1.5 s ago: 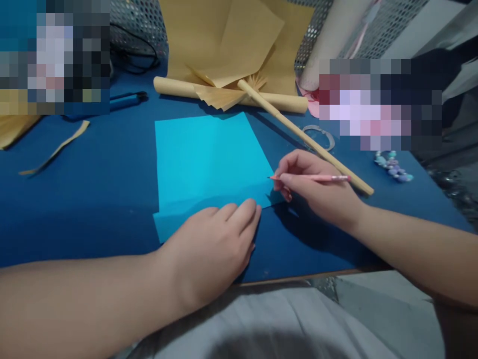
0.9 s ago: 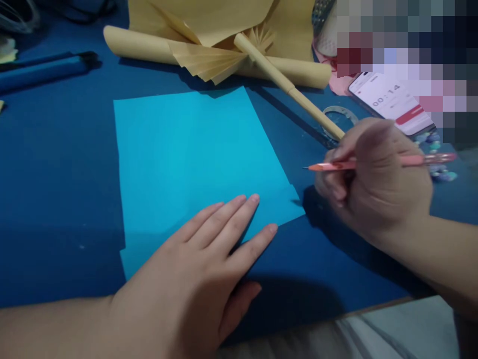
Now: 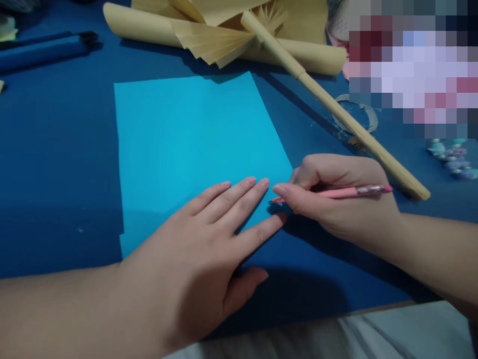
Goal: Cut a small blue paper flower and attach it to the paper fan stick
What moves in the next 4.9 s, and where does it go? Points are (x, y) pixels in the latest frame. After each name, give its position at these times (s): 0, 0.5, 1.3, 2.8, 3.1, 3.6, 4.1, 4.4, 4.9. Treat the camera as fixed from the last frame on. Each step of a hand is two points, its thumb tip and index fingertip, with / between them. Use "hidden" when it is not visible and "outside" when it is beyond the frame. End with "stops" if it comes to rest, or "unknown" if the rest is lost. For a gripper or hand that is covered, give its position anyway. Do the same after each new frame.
pink pencil: (332, 194) (327, 197) (332, 194) (318, 180) (317, 186) (311, 184) (319, 181) (321, 187) (319, 182)
right hand: (267, 189)/(308, 209) (262, 196)/(304, 212) (270, 187)/(311, 210) (255, 183)/(291, 200) (253, 187)/(287, 202) (249, 187)/(282, 201) (258, 181)/(295, 200) stops

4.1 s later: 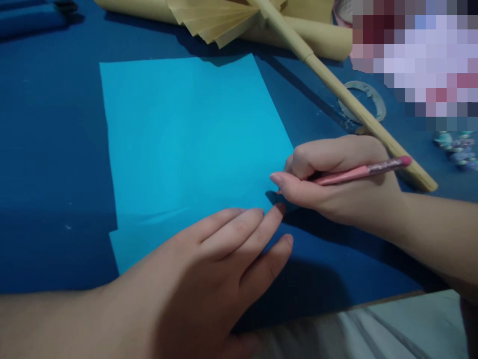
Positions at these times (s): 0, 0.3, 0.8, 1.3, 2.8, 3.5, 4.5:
pink pencil: (344, 177) (346, 183) (344, 177) (353, 180) (354, 184) (353, 186) (349, 186)
right hand: (269, 177)/(313, 197) (268, 183)/(310, 201) (268, 180)/(309, 199) (277, 175)/(322, 197) (276, 181)/(321, 202) (277, 182)/(322, 203) (266, 192)/(314, 202)

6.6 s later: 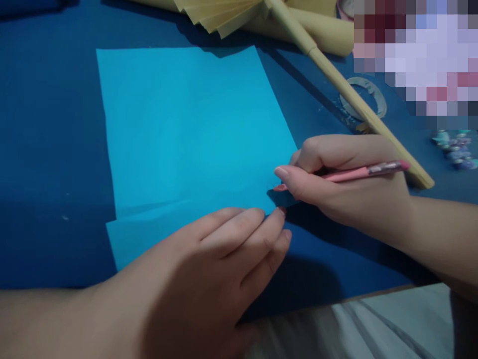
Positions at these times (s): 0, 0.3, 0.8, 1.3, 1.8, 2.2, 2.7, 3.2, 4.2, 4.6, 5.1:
blue paper sheet: (196, 140) (199, 141) (206, 126) (204, 141) (207, 144) (209, 155) (206, 135) (207, 139) (210, 141) (204, 148) (197, 148)
pink pencil: (344, 177) (378, 126) (331, 129) (320, 122) outside (453, 148) (426, 155) (383, 167) (376, 154) hidden (324, 201)
left hand: (272, 320)/(289, 238) (264, 330)/(285, 243) (255, 235)/(251, 201) (256, 227)/(258, 174) (259, 233)/(272, 212) (274, 287)/(282, 218) (273, 230)/(265, 194) (271, 215)/(269, 170) (270, 219)/(277, 166) (290, 317)/(281, 222) (274, 321)/(280, 215)
right hand: (273, 170)/(313, 194) (335, 94)/(349, 129) (318, 123)/(295, 127) (318, 114)/(296, 116) unknown

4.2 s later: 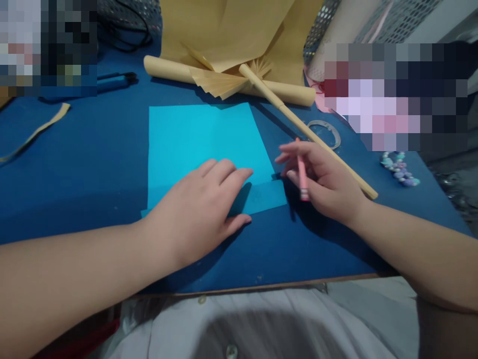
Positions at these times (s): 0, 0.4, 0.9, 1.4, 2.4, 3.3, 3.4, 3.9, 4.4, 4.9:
pink pencil: (302, 171) (291, 183) (267, 194) (269, 197) (271, 175) (275, 188) (276, 174) (275, 172) (279, 177) (280, 182)
left hand: (246, 212)/(250, 177) (257, 283)/(253, 214) (248, 290)/(255, 211) (247, 289)/(254, 211) (247, 286)/(254, 210) (247, 281)/(255, 211) (247, 282)/(255, 211) (247, 285)/(255, 212) stops
right hand: (288, 177)/(281, 158) (277, 193)/(296, 137) (245, 201)/(256, 205) (243, 196)/(254, 200) (246, 196)/(258, 200) (253, 192)/(261, 199) (253, 190)/(262, 198) (252, 188)/(261, 195) (254, 191)/(264, 200) (255, 192)/(266, 201)

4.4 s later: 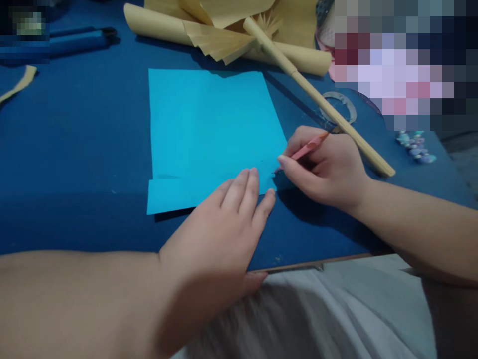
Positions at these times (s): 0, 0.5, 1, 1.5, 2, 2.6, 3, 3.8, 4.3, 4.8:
pink pencil: (306, 150) (308, 155) (306, 155) (303, 157) (300, 161) (301, 160) (307, 168) (302, 170) (299, 169) (302, 163)
right hand: (275, 168)/(287, 178) (276, 170)/(289, 180) (276, 167)/(288, 178) (274, 171)/(287, 180) (274, 174)/(286, 182) (274, 168)/(286, 173) (274, 173)/(287, 179) (268, 178)/(282, 184) (265, 181)/(281, 186) (272, 176)/(286, 183)

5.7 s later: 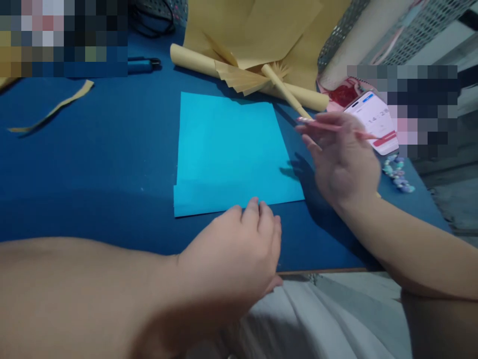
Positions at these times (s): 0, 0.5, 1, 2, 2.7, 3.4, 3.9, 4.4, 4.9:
blue paper sheet: (234, 153) (237, 152) (232, 153) (231, 93) (246, 120) (242, 132) stops
pink pencil: (338, 129) (330, 147) (329, 158) (378, 182) (365, 165) (328, 160) (306, 179) (309, 174) (306, 180)
left hand: (277, 270)/(277, 218) (266, 209)/(273, 193) (261, 203)/(268, 177) (281, 235)/(304, 212) (247, 222)/(259, 200) (276, 242)/(279, 220) (272, 246)/(281, 218) (268, 247)/(284, 217) (272, 242)/(282, 218)
right hand: (339, 126)/(316, 133) (325, 130)/(313, 137) (297, 165)/(311, 150) (318, 174)/(349, 175) (342, 138)/(308, 160) (296, 148)/(285, 166) (261, 186)/(285, 189) (264, 178)/(293, 187) (265, 179)/(296, 190)

